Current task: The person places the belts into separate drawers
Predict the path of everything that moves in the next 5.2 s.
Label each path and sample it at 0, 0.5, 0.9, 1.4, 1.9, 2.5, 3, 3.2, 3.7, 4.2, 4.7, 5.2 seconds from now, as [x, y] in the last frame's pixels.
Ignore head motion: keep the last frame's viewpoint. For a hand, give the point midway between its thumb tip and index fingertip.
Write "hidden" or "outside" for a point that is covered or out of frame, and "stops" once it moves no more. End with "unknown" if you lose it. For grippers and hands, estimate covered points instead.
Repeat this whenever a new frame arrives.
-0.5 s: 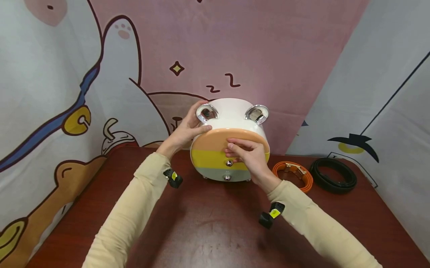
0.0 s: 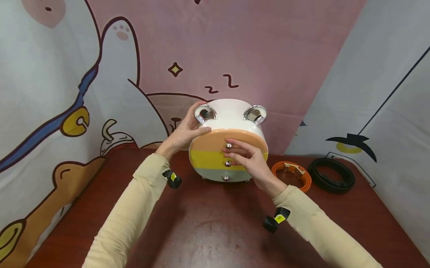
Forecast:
yellow drawer with silver knob: [223, 161] [223, 161] [223, 161] [223, 161] [223, 161] [226, 161] [227, 162] [228, 163] [229, 163] [229, 166] [230, 168] [229, 171]
right hand: [232, 147] [232, 148] [233, 152] [234, 165] [233, 166] [229, 165] [229, 169] [229, 170] [230, 171] [231, 175] [231, 179] [230, 185]

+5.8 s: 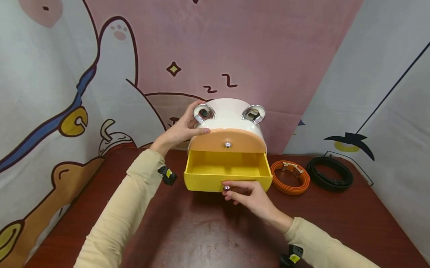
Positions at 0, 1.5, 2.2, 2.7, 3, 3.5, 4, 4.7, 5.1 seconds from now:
right hand: [229, 189] [228, 200] [229, 204] [228, 206] [227, 208] [229, 209] [239, 215] [272, 201] [284, 187]

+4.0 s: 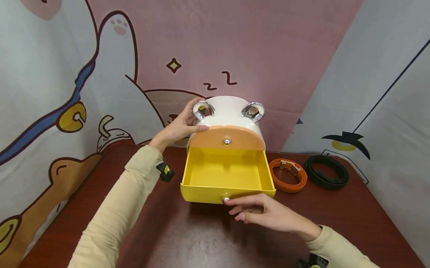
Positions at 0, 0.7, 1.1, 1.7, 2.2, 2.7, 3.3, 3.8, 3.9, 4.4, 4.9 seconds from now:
right hand: [238, 211] [271, 198] [282, 184] [286, 177] [285, 180] [293, 177] [305, 170] [305, 169] [305, 170] [302, 174] [304, 174]

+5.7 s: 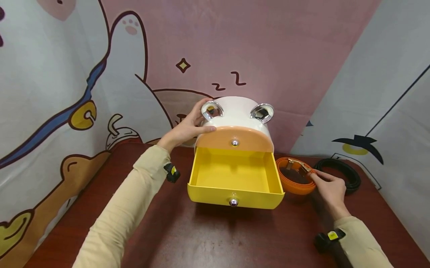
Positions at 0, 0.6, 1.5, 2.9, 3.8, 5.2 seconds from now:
coiled orange belt: [296, 176] [301, 169] [308, 162] [291, 169] [273, 174] [246, 170]
right hand: [319, 171] [326, 165] [334, 154] [313, 157] [294, 158] [266, 155]

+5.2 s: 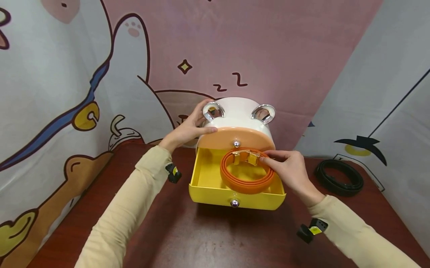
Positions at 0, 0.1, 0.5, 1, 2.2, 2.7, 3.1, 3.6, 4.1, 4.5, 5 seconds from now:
right hand: [267, 155] [266, 156] [262, 157] [256, 158] [250, 166] [247, 171] [242, 183] [241, 196] [239, 206] stops

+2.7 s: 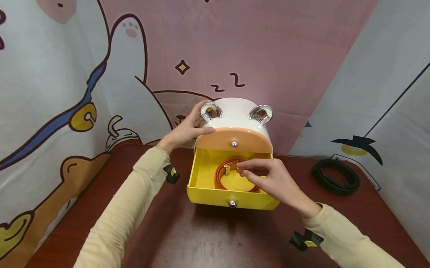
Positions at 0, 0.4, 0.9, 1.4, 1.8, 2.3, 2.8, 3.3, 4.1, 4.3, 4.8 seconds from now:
right hand: [245, 172] [239, 183] [239, 196] [237, 206] [235, 207] [235, 206] [234, 206] [234, 201] [233, 194] [233, 192] unknown

